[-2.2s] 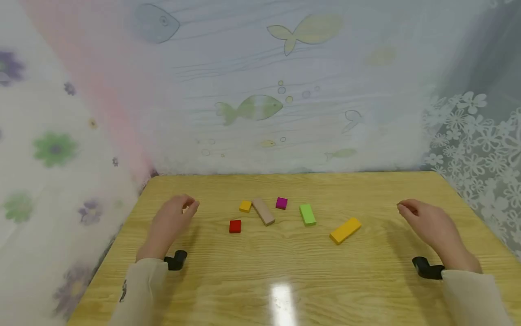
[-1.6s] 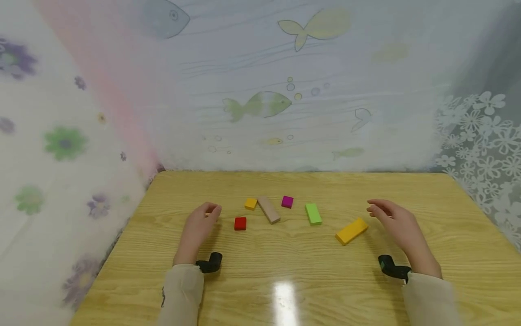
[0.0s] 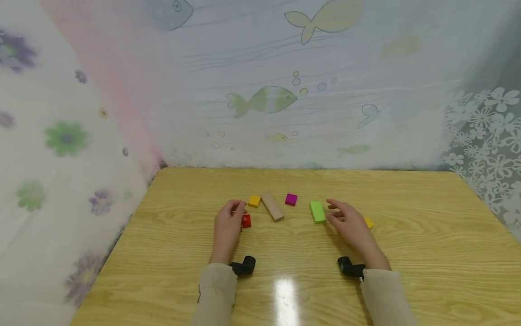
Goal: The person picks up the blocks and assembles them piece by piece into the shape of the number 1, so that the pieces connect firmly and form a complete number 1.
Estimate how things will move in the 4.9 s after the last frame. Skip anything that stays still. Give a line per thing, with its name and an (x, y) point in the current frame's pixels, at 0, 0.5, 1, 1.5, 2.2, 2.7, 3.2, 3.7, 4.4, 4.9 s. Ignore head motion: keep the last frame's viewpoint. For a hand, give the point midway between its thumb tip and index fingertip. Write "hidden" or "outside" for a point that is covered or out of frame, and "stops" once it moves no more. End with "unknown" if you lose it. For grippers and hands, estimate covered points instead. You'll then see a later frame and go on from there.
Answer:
long plain wooden block: (272, 206) (272, 206) (272, 206) (271, 202) (273, 207) (273, 208) (271, 206) (272, 208) (274, 211) (277, 220)
light green block: (317, 212) (317, 212) (317, 212) (317, 211) (317, 212) (314, 213) (314, 218) (313, 220) (315, 220) (310, 219)
left hand: (243, 203) (271, 207) (280, 213) (284, 216) (285, 222) (284, 223) (282, 221) (278, 224) (277, 226) (269, 223)
right hand: (323, 209) (317, 211) (314, 215) (310, 215) (310, 215) (306, 217) (307, 215) (308, 217) (309, 219) (304, 215)

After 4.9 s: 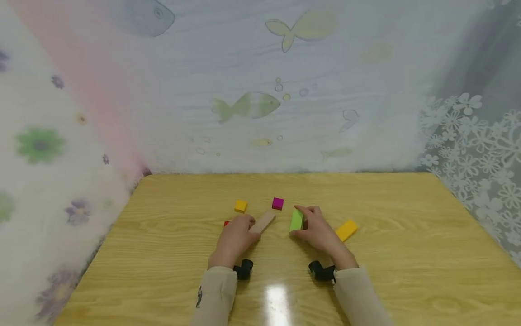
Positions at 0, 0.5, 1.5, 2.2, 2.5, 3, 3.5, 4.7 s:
long plain wooden block: (263, 223) (264, 229) (277, 246) (280, 255) (282, 261) (282, 263) stops
light green block: (296, 222) (294, 224) (291, 226) (284, 235) (282, 242) (281, 244) stops
left hand: (255, 227) (256, 233) (266, 247) (269, 255) (271, 263) stops
right hand: (290, 218) (291, 218) (288, 217) (280, 227) (278, 234) (277, 238) (277, 238) (295, 222)

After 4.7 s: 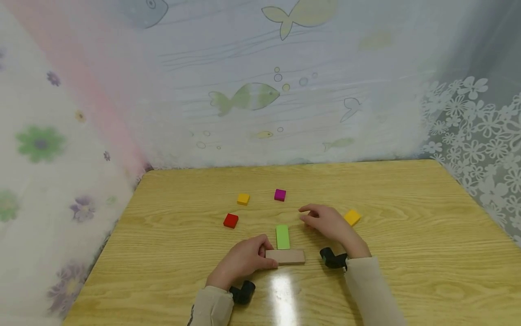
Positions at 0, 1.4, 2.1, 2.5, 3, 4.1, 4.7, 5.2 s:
long yellow block: (349, 219) (349, 219) (346, 219) (348, 216) (346, 214) (331, 214) (320, 209) (322, 208)
right hand: (297, 214) (336, 204) (339, 206) (342, 204) (345, 205) (330, 203) (321, 198) (323, 197)

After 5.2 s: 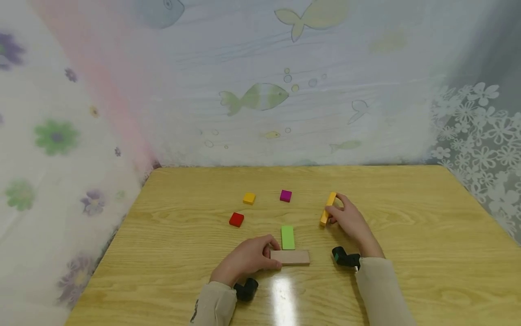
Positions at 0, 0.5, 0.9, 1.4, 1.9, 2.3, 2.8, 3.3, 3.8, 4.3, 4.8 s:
long yellow block: (328, 209) (326, 209) (329, 204) (328, 203) (318, 204) (315, 207) (305, 206) (296, 207) (292, 208) (287, 209) (287, 210)
right hand: (329, 198) (327, 198) (330, 195) (326, 193) (317, 194) (310, 196) (302, 196) (295, 198) (292, 199) (287, 200) (286, 201)

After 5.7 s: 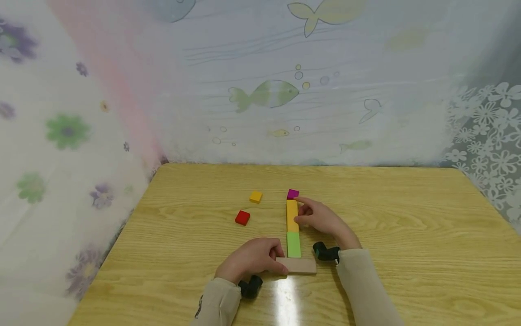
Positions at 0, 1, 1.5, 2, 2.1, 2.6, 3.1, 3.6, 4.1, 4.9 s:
right hand: (292, 208) (291, 209) (292, 206) (294, 202) (294, 201) (295, 197) (299, 193) (295, 189) (291, 189) (291, 189)

